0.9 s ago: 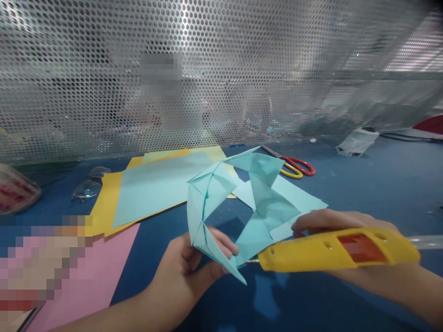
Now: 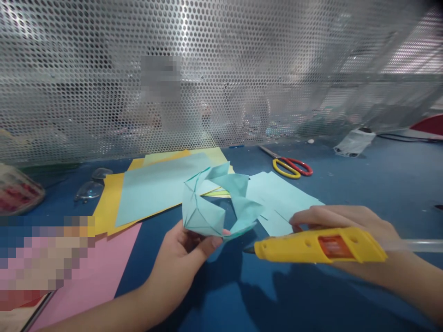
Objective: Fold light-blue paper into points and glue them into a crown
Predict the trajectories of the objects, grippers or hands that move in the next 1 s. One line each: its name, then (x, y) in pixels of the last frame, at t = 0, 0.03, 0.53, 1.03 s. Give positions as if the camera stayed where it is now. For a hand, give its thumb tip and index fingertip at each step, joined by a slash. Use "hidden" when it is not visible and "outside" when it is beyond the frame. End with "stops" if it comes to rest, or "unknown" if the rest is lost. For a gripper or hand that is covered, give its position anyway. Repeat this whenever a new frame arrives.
light-blue folded paper crown: (220, 201) (218, 202) (212, 200) (207, 203)
yellow hot glue gun: (319, 246) (318, 246) (305, 244) (302, 246)
left hand: (224, 234)/(219, 230) (222, 231)/(217, 226) (216, 222)/(207, 219) (210, 218)/(201, 231)
right hand: (312, 233)/(299, 234) (312, 233)/(298, 234) (305, 235)/(293, 233) (304, 236)/(289, 234)

